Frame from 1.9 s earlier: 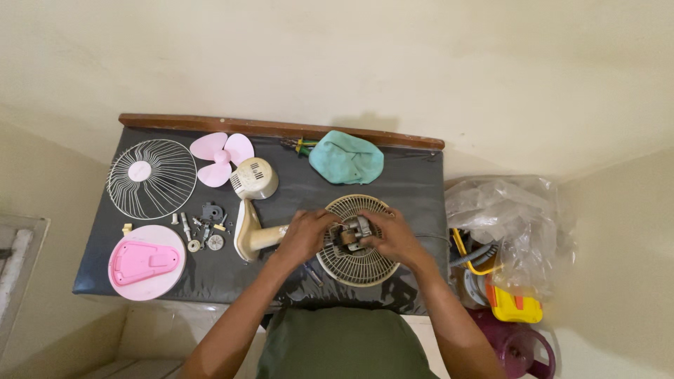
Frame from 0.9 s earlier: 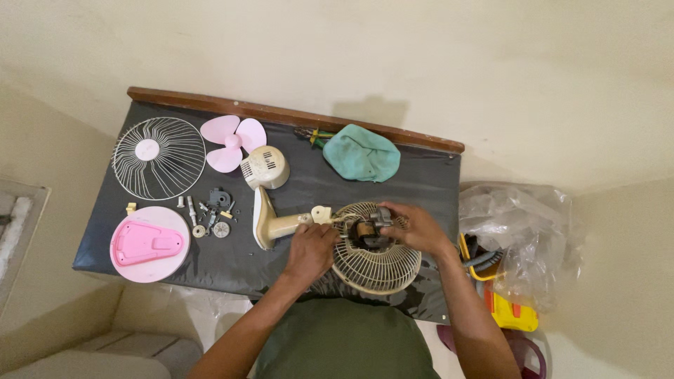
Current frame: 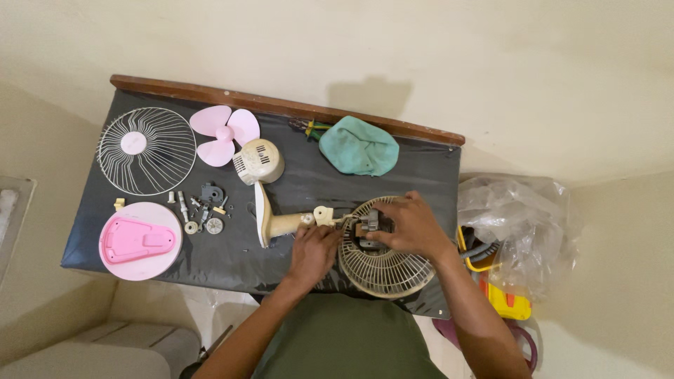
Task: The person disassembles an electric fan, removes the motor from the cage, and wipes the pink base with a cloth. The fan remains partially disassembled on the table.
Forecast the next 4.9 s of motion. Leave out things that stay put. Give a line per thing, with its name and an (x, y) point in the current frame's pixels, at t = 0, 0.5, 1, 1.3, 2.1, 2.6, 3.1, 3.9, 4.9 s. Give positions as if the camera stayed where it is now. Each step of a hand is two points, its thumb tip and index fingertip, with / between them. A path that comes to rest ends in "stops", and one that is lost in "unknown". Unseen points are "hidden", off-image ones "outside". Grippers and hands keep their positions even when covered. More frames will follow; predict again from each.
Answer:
cream fan body with motor and rear cage: (377, 242) (383, 250) (373, 243) (368, 241) (365, 242) (364, 234) stops
teal cloth: (358, 146) (358, 146) (358, 146) (358, 146) (358, 146) (358, 146) (352, 158) (365, 174) (212, 254)
left hand: (338, 240)/(341, 230) (354, 271)/(347, 238) (341, 266)/(339, 234) (335, 243)/(335, 232) (328, 249)/(321, 231) (328, 192)/(327, 177) (332, 139)/(326, 129) (324, 150)/(335, 141) outside
right hand: (369, 240)/(374, 205) (361, 232)/(378, 210) (356, 213)/(385, 218) (358, 210)/(377, 221) (399, 187)/(395, 183) (379, 181)/(380, 167) (354, 152)/(362, 132) (383, 153)/(385, 147) (130, 330)/(160, 233)

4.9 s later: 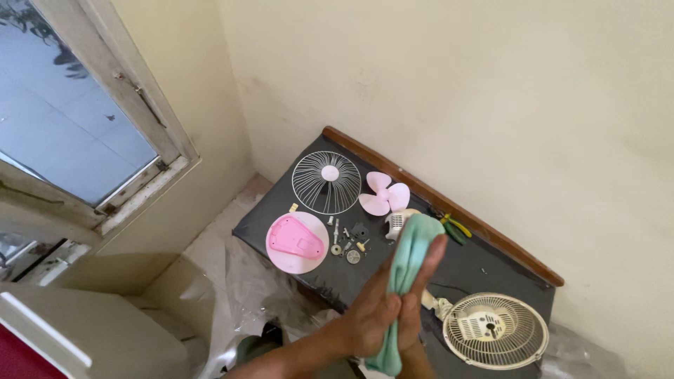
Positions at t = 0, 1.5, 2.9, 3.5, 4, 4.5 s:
teal cloth: (405, 279) (358, 286) (354, 245) (356, 251) (360, 252) (359, 259)
left hand: (395, 292)/(417, 231) (365, 337)/(365, 275) (349, 253)/(357, 227) (348, 261)/(357, 238) (342, 271)/(353, 247) (343, 272)/(342, 264)
right hand: (414, 298)/(438, 250) (382, 303)/(368, 268) (363, 258)/(361, 248) (362, 261)/(360, 252) (373, 265)/(375, 255) (366, 266)/(371, 257)

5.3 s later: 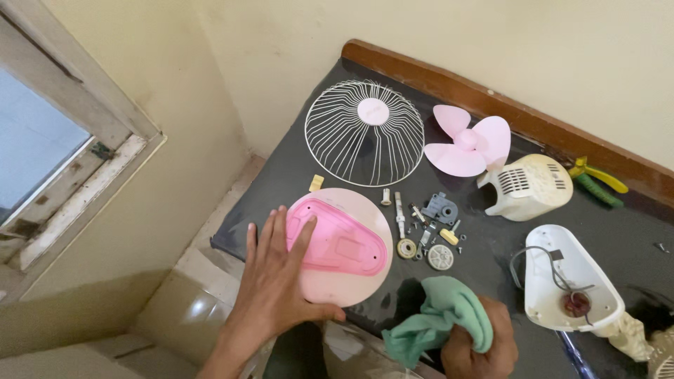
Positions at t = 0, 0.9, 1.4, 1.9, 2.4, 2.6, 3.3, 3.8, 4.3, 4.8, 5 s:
teal cloth: (442, 318) (439, 313) (464, 294) (363, 258) (389, 272) (385, 268) (369, 250) (374, 246) (372, 252) (368, 240) (368, 244)
round pink fan base: (337, 247) (329, 277) (355, 250) (350, 254) (358, 251) (358, 255) (359, 253) (362, 254) (359, 258) (363, 261) (365, 259)
left hand: (341, 319)/(311, 213) (306, 308)/(298, 278) (308, 293)/(322, 245) (338, 291)/(302, 211) (340, 290)/(307, 216) (339, 291)/(306, 217) (333, 287)/(302, 217) (338, 293)/(307, 220) (341, 302)/(309, 224) (345, 301)/(311, 224) (346, 300)/(313, 225)
right hand: (467, 308)/(470, 299) (457, 313)/(455, 295) (484, 291)/(503, 278) (352, 239)/(349, 205) (384, 305)/(356, 271) (365, 290)/(349, 253) (353, 230)/(343, 197) (357, 233)/(349, 198) (348, 256)/(332, 219) (344, 219)/(334, 187) (342, 246)/(332, 211)

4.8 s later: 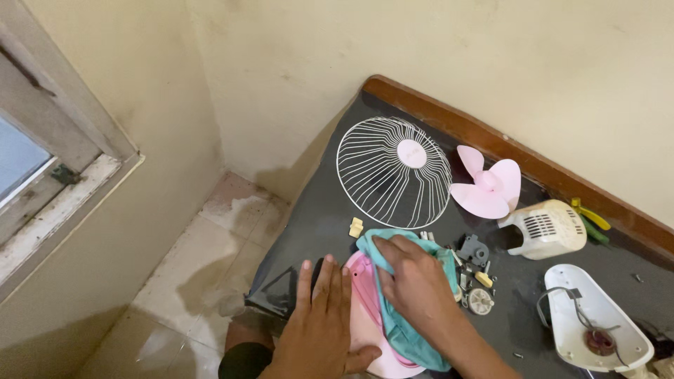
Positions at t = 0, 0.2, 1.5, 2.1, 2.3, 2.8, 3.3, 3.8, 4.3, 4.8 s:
teal cloth: (409, 295) (410, 299) (403, 295) (418, 282) (424, 287) (434, 301) (421, 304) outside outside outside
round pink fan base: (392, 311) (392, 308) (395, 305) (393, 309) (395, 311) (388, 310) (369, 296) (358, 297) (401, 348) outside
left hand: (379, 353)/(344, 272) (380, 352)/(344, 272) (389, 350)/(351, 275) (389, 357)/(353, 278) (388, 360)/(354, 278) (369, 347)/(350, 262) (364, 319)/(361, 272) (345, 311)/(353, 277) outside outside
right hand: (382, 271)/(373, 239) (381, 298)/(373, 264) (380, 281)/(377, 254) (384, 296)/(381, 253) (398, 307)/(389, 260) (386, 323)/(403, 277) (392, 315)/(387, 281) outside outside outside

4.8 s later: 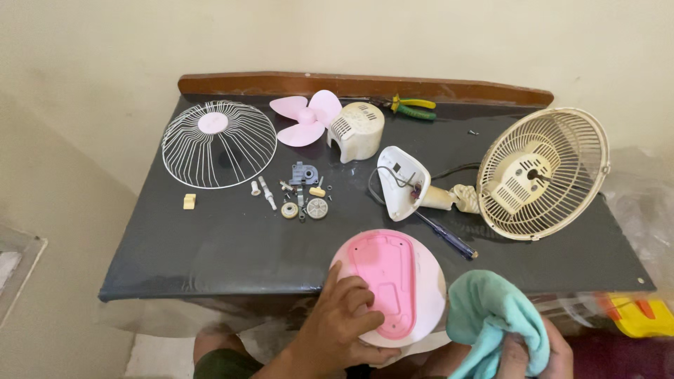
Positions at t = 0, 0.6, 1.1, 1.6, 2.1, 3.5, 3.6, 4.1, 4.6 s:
teal cloth: (495, 319) (436, 298) (430, 298) (420, 303) (454, 256) (375, 296) (373, 293) (377, 286) (377, 287)
round pink fan base: (388, 287) (313, 237) (307, 245) (321, 251) (297, 216) (319, 252) (317, 252) (317, 253) (313, 256)
left hand: (392, 357)/(377, 323) (325, 295)/(324, 259) (321, 308)/(329, 278) (335, 316)/(342, 289) (294, 257)/(292, 238) (331, 284)/(331, 238) (331, 284)/(330, 240) (333, 280)/(330, 241) (322, 270)/(329, 232)
right hand: (512, 326)/(517, 307) (450, 298)/(460, 278) (442, 297)/(452, 275) (428, 296)/(433, 272) (475, 248)/(486, 228) (342, 308)/(354, 270) (343, 305)/(354, 268) (342, 286)/(353, 252) (373, 299)/(375, 263)

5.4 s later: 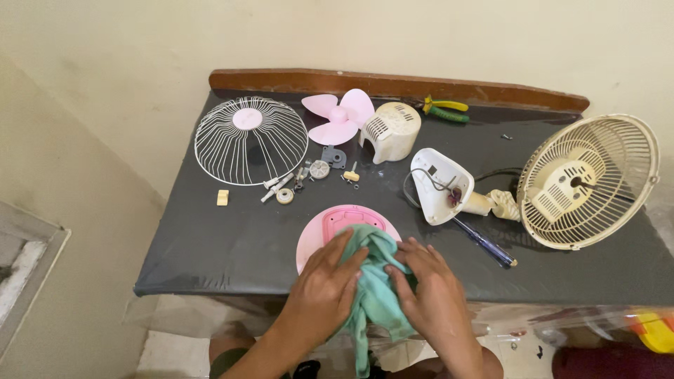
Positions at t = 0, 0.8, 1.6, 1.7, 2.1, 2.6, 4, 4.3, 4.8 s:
teal cloth: (374, 282) (310, 285) (305, 275) (309, 270) (314, 262) (311, 262) (319, 294) (319, 284) (328, 297)
left hand: (356, 277)/(365, 248) (356, 278)/(333, 233) (332, 274)/(333, 222) (329, 270)/(337, 217) (339, 262)/(360, 214) (334, 263)/(343, 213) (358, 313)/(346, 272) (362, 313)/(347, 269) (341, 325)/(354, 294)
right hand: (390, 265)/(396, 251) (365, 248)/(372, 227) (366, 259)/(372, 223) (366, 258)/(372, 223) (368, 265)/(371, 221) (370, 259)/(371, 219) (367, 257)/(371, 219) (374, 266)/(366, 224) (373, 265)/(369, 226)

